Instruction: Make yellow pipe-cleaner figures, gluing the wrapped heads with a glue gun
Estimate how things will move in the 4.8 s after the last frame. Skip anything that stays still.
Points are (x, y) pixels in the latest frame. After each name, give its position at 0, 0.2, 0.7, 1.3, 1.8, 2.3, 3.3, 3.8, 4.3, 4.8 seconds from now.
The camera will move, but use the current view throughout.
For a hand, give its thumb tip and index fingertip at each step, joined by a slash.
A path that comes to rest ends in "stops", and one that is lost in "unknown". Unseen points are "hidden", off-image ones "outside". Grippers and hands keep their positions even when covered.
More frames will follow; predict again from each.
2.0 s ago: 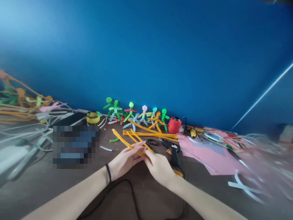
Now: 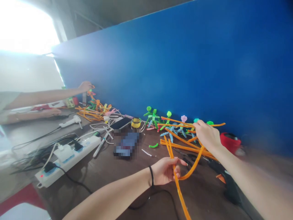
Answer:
pair of yellow pipe cleaners: (178, 180) (172, 179) (179, 183) (184, 168) (183, 164) (184, 164) (184, 165) (183, 164) (184, 165) (185, 168)
single yellow pipe cleaner: (193, 124) (195, 122) (186, 140) (191, 141) stops
left hand: (177, 157)/(185, 164) (178, 157)/(184, 164) (179, 157)/(185, 164) (180, 158)/(182, 160) (179, 159)/(181, 156) (175, 152)/(176, 156) (174, 151)/(172, 154) (173, 149)/(173, 153) (175, 151)/(174, 155) (180, 155)/(179, 160)
right hand: (197, 127)/(195, 129) (202, 122)/(199, 124) (187, 141)/(187, 139) (180, 168)/(177, 160) (186, 168)/(184, 163) (189, 169)/(189, 165) (189, 169)/(184, 167) (192, 168)/(187, 169) (189, 168)/(182, 166) (191, 162)/(195, 159)

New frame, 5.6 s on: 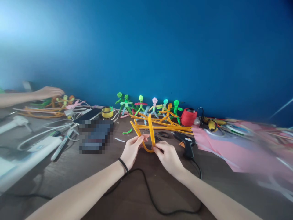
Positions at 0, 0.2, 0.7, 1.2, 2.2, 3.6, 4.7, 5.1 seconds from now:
pair of yellow pipe cleaners: (149, 145) (147, 142) (147, 139) (147, 139) (144, 136) stops
left hand: (144, 136)/(148, 135) (145, 137)/(149, 136) (147, 139)/(151, 136) (149, 141)/(152, 138) (147, 135)/(147, 137) stops
right hand: (155, 147)/(152, 153) (154, 149)/(152, 154) (154, 149)/(153, 155) (153, 149)/(153, 155) (153, 154)/(154, 158) (155, 154)/(155, 157) (153, 157)/(149, 161) (153, 157)/(150, 159)

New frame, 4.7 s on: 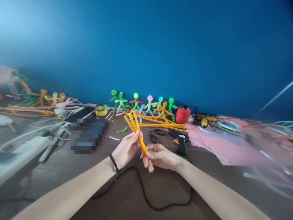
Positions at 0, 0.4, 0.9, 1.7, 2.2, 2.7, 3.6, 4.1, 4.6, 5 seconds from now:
pair of yellow pipe cleaners: (140, 136) (140, 135) (146, 130) (148, 129) (147, 129) (148, 139) (148, 138) (148, 139) (149, 138) (150, 138)
left hand: (141, 133)/(142, 136) (141, 133)/(142, 136) (147, 139)/(149, 137) (148, 141)/(145, 140) (148, 140)/(145, 138) (147, 141)/(146, 140) (147, 144)/(147, 142) (148, 144)/(146, 142) (150, 145)/(149, 143) (149, 147)/(151, 143)
right hand: (147, 154)/(143, 158) (147, 154)/(144, 157) (145, 148)/(144, 151) (147, 144)/(146, 146) (147, 143)/(148, 144) (149, 144)/(151, 143) (148, 148)/(151, 144) (146, 150)/(149, 144) (149, 146)/(152, 143) (150, 144)/(153, 143)

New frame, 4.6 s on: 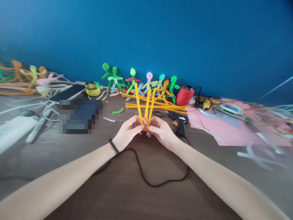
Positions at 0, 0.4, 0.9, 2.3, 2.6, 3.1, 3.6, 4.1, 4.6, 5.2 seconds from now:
left hand: (146, 126)/(146, 124) (146, 129)/(148, 125) (146, 128)/(146, 128) stops

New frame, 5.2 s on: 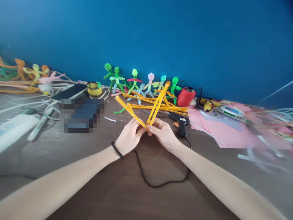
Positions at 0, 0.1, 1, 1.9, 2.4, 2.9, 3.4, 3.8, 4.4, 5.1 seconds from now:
right hand: (147, 127)/(149, 127) (147, 127)/(149, 127) (147, 125)/(150, 127) (152, 120)/(154, 122) (147, 127)/(147, 126) (148, 124)/(151, 127) (148, 124)/(153, 128) (149, 127)/(149, 129) (147, 128)/(151, 130) (150, 123)/(152, 126)

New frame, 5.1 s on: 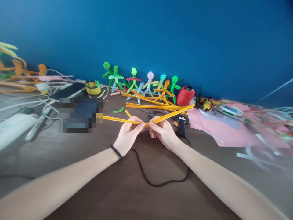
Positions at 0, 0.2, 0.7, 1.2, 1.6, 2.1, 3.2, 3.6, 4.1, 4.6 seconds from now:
pair of yellow pipe cleaners: (146, 125) (146, 125) (147, 121) (146, 127) (146, 128) (151, 125) (145, 124) (145, 119) (147, 119) (133, 117)
left hand: (146, 124)/(143, 127) (145, 124)/(143, 127) (141, 119)/(132, 115) (146, 124)/(143, 124) (146, 125)/(144, 128) (149, 132)/(147, 134) (145, 124)/(144, 125) (146, 125)/(145, 127) (150, 129)/(148, 129) (145, 122)/(143, 123)
right hand: (149, 123)/(151, 125) (149, 124)/(151, 126) (151, 121)/(154, 122) (145, 130)/(150, 131) (144, 136)/(152, 134) (143, 140)/(146, 139) (146, 129)/(147, 130) (143, 134)/(145, 135) (143, 138)/(145, 137) (144, 130)/(146, 128)

